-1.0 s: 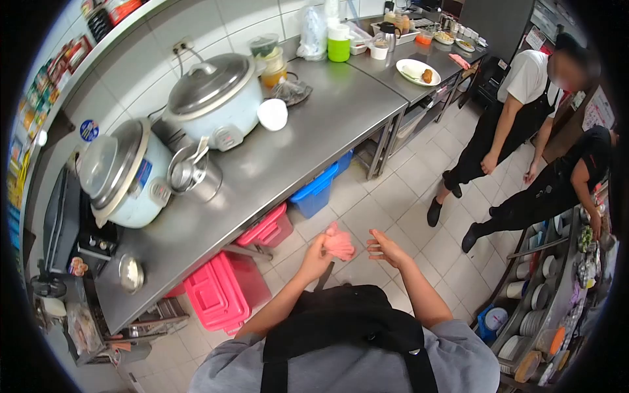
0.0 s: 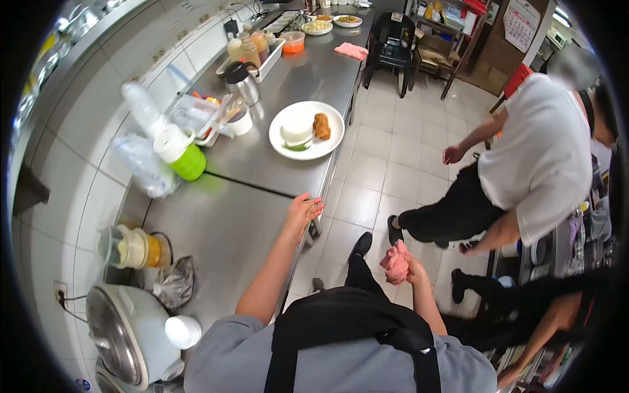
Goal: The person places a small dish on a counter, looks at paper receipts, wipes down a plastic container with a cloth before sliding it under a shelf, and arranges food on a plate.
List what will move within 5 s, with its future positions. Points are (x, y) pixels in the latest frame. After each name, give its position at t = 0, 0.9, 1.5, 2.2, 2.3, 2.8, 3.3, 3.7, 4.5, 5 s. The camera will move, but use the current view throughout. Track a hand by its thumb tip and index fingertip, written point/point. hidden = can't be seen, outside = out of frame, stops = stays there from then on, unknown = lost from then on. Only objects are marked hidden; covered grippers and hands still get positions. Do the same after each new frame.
white plate with rice and fried meat: (307, 130) (315, 77) (322, 55) (321, 59) (320, 59) (320, 59) (320, 59) (320, 62) (333, 59) (333, 59)
crumpled pink cloth: (396, 263) (375, 106) (347, 55) (338, 50) stops
small metal tongs: hidden hidden hidden hidden hidden hidden (307, 12) (322, 5) (332, 40) (333, 48)
bunch of green beans: (297, 146) (306, 90) (313, 62) (307, 62) (306, 61) (306, 61) (306, 61) (306, 60) (330, 52) (329, 56)
left hand: (312, 201)/(308, 193) (319, 96)/(313, 99) (323, 71)/(312, 78) (324, 72)/(314, 79) (324, 72)/(314, 80) (363, 71)/(362, 77) (353, 60)/(347, 62) (339, 66)/(334, 75) (352, 67)/(348, 73) (353, 68)/(348, 73)
right hand: (401, 252)/(394, 246) (374, 82)/(370, 84) (340, 42)/(338, 43) (336, 27)/(330, 27) (329, 19)/(325, 20) (291, 15)/(292, 15) (295, 6)/(295, 8) (325, 1)/(319, 4) (336, 38)/(331, 38) (338, 44)/(335, 44)

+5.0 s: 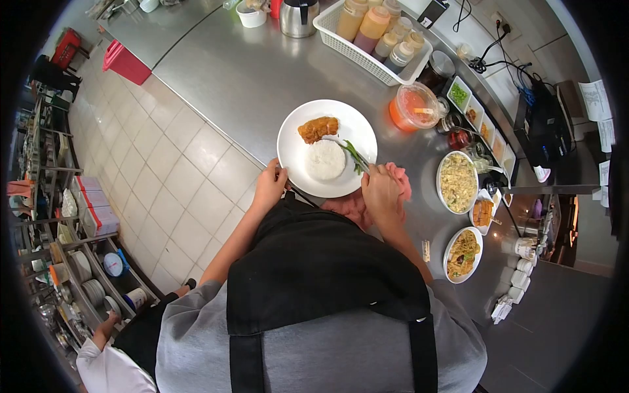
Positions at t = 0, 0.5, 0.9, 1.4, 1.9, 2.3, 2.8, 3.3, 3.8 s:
crumpled pink cloth: (397, 184) (397, 184) (397, 184) (397, 184) (397, 184) (397, 184) (405, 192) (390, 168) (399, 170)
small metal tongs: (358, 159) (347, 160) (344, 164) (499, 168) hidden hidden hidden hidden hidden
bunch of green beans: (354, 155) (339, 155) (325, 160) (328, 156) (327, 155) (331, 154) (325, 151) stops
left hand: (285, 171)/(284, 161) (286, 170)/(284, 161) (286, 170)/(284, 161) (285, 157)/(283, 149) (298, 176)/(286, 163) (288, 139)/(279, 122) (287, 152)/(280, 128) (284, 146)/(281, 120) (285, 146)/(281, 121)
right hand: (366, 174)/(371, 171) (362, 174)/(364, 164) (353, 177)/(356, 167) (496, 168)/(493, 170) (506, 157)/(506, 161) (387, 143)/(383, 141) (438, 170)/(435, 168) (375, 120)/(375, 122) (355, 142)/(352, 137)

